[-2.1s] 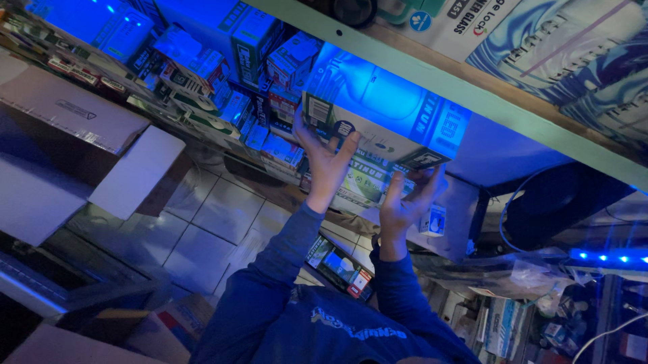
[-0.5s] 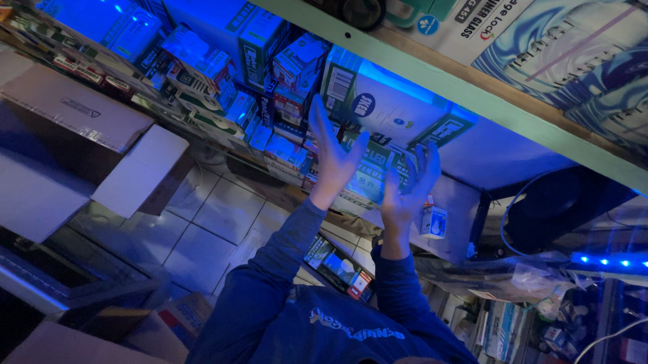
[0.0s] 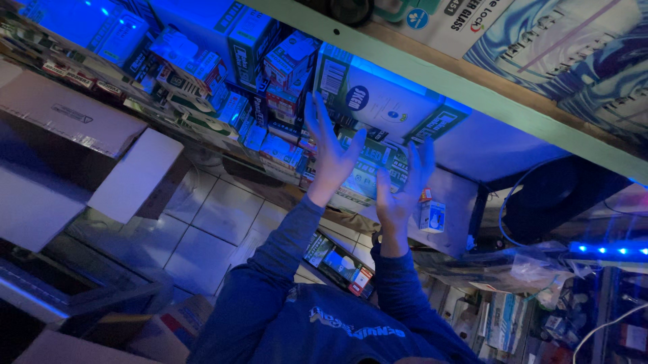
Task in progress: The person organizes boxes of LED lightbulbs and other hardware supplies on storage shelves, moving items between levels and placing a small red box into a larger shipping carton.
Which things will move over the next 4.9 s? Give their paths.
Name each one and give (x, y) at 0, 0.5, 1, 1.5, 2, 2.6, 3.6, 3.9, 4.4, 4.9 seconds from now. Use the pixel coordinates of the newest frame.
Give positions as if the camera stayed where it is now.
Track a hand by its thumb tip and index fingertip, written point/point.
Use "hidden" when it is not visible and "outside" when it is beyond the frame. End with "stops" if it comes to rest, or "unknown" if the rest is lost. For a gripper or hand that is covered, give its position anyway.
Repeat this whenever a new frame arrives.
white and green LED bulb box: (390, 101) (393, 101) (391, 101) (388, 99) (398, 99) (390, 88) hidden hidden hidden hidden
white and green Platinum 50 bulb box: (318, 248) (318, 248) (318, 248) (318, 248) (318, 248) (318, 248) (318, 248) (318, 248) (318, 248) (316, 269)
left hand: (363, 132)/(313, 95) (362, 133)/(319, 96) (362, 131)/(323, 93) (363, 131)/(318, 92) (372, 133)/(329, 91) (374, 141)/(344, 101) (358, 319)/(347, 304) (363, 327)/(352, 316) (333, 294)/(324, 292) (327, 296)/(318, 297)
right hand: (383, 171)/(415, 146) (381, 167)/(417, 143) (384, 170)/(418, 144) (382, 171)/(417, 144) (387, 158)/(429, 135) (385, 166)/(422, 140) (410, 303)/(413, 289) (374, 311)/(374, 299) (328, 284)/(326, 267) (310, 287)/(316, 256)

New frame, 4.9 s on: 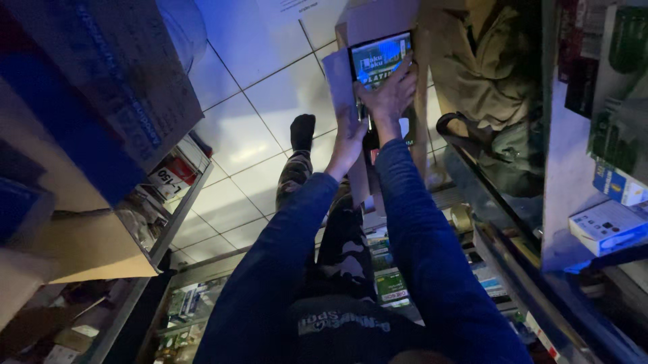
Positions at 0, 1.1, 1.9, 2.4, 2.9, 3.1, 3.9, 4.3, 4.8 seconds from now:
white and green Platinum 50 bulb box: (383, 67) (450, 162) outside outside hidden hidden outside outside outside
left hand: (365, 122)/(350, 107) (395, 213)/(435, 201) unknown
right hand: (358, 88)/(415, 54) (418, 349)/outside unknown

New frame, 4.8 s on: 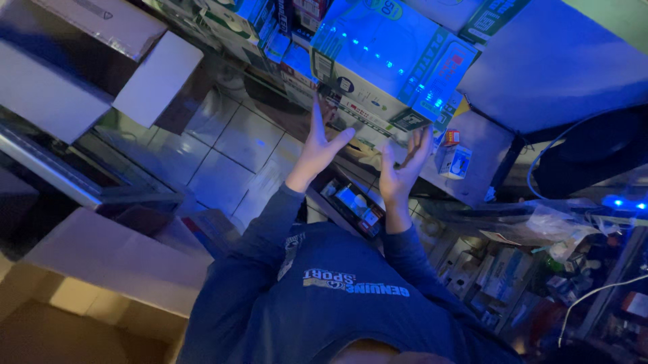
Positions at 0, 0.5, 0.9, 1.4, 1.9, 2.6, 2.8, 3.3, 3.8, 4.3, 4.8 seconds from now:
black Microled bulb box: (353, 200) (353, 200) (353, 200) (353, 200) (353, 200) (353, 200) (269, 185) (264, 187) (242, 171) (251, 136) (229, 113)
left hand: (351, 131)/(315, 91) (333, 190)/(311, 162) (332, 222)/(318, 203) (319, 229)/(308, 212) (266, 238)/(257, 227) (252, 219)/(252, 214) (244, 218)/(248, 215) (236, 211)/(240, 212) (230, 201)/(221, 202) (234, 178)/(193, 180) (198, 174)/(165, 165)
right hand: (386, 147)/(431, 127) (386, 194)/(418, 175) (389, 239)/(410, 220) (374, 247)/(392, 226) (293, 248)/(290, 226) (256, 220)/(252, 202) (255, 216)/(254, 198) (253, 218)/(251, 193) (233, 204)/(234, 181) (229, 195)/(243, 159) (215, 186)/(217, 147)

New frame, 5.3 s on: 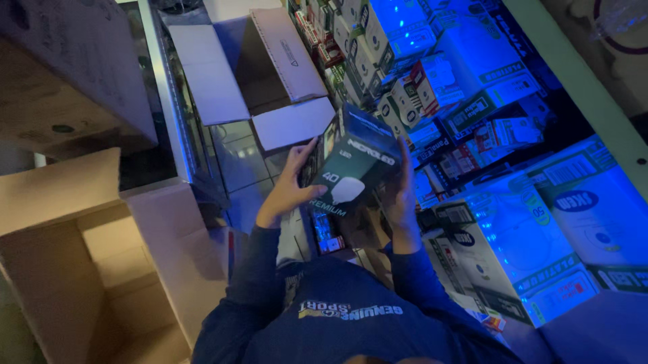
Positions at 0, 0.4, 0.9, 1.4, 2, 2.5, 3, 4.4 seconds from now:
black Microled bulb box: (354, 162) (355, 154) (445, 102) (498, 69) (522, 62) (529, 46) (533, 45) (531, 30)
left hand: (325, 192)/(316, 138) (318, 173)/(322, 106) (392, 99)/(389, 50) (456, 80)/(441, 13) (481, 63)/outside (482, 93)/(483, 38) (492, 88)/(495, 28) (472, 63)/(479, 28)
right hand: (403, 193)/(399, 138) (408, 177)/(413, 129) (452, 170)/(466, 145) (448, 136)/(496, 130) (446, 133)/(507, 123) (426, 127)/(487, 106) (432, 125)/(474, 103) (461, 101)/(505, 87)

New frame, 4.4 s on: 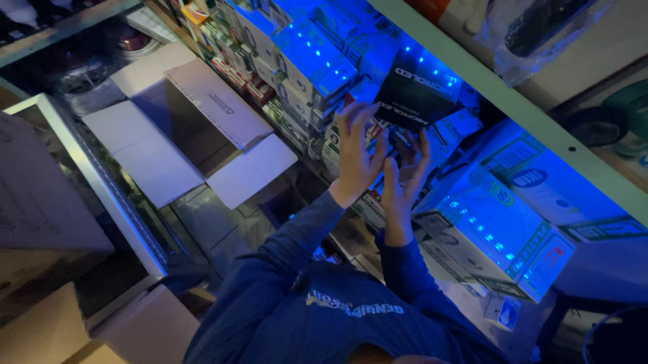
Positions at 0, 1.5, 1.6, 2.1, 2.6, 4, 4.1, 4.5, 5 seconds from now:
black Microled bulb box: (420, 89) (370, 79) (370, 79) hidden hidden hidden hidden hidden hidden
left hand: (382, 130)/(373, 106) (350, 176)/(340, 143) (345, 187)/(334, 154) (270, 180)/(232, 161) (299, 218)/(282, 202) (298, 259)/(296, 253) (299, 259)/(295, 253) (301, 265)/(296, 260) (302, 273)/(295, 268)
right hand: (388, 159)/(423, 133) (340, 195)/(359, 154) (335, 205)/(354, 163) (323, 230)/(350, 193) (303, 251)/(312, 225) (294, 279)/(295, 262) (294, 279)/(295, 262) (298, 284)/(300, 267) (305, 284)/(305, 271)

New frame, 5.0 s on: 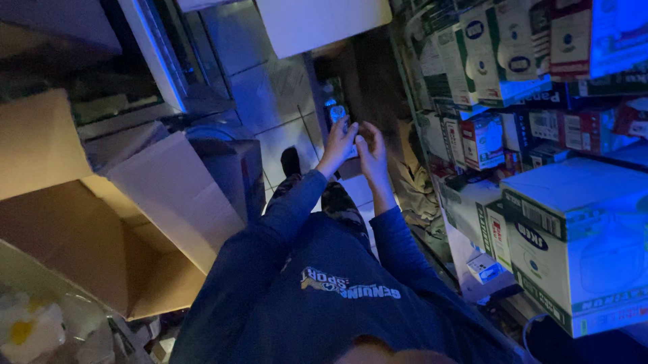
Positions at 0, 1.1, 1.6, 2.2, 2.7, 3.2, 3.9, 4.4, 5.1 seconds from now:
small red and white bulb box: hidden (329, 173) (322, 177) (315, 180) (313, 176) (314, 190) (316, 196) (332, 185) (403, 185)
shrink-wrapped pack of dark bulb boxes: (335, 107) (335, 107) (335, 107) (335, 107) (335, 107) (335, 107) (309, 185) (358, 200) (492, 214)
left hand: (355, 123)/(347, 114) (320, 176)/(320, 172) (319, 184)/(313, 183) (318, 184)/(315, 179) (332, 179)/(310, 178) (320, 192)/(296, 193) (323, 201)/(299, 198) (335, 190)/(307, 183) (387, 161)/(392, 158)
right hand: (359, 138)/(364, 124) (322, 168)/(333, 152) (317, 185)/(314, 175) (316, 182)/(320, 171) (337, 173)/(328, 171) (345, 180)/(338, 178) (324, 184)/(335, 162) (359, 185)/(378, 165) (463, 181)/(456, 159)

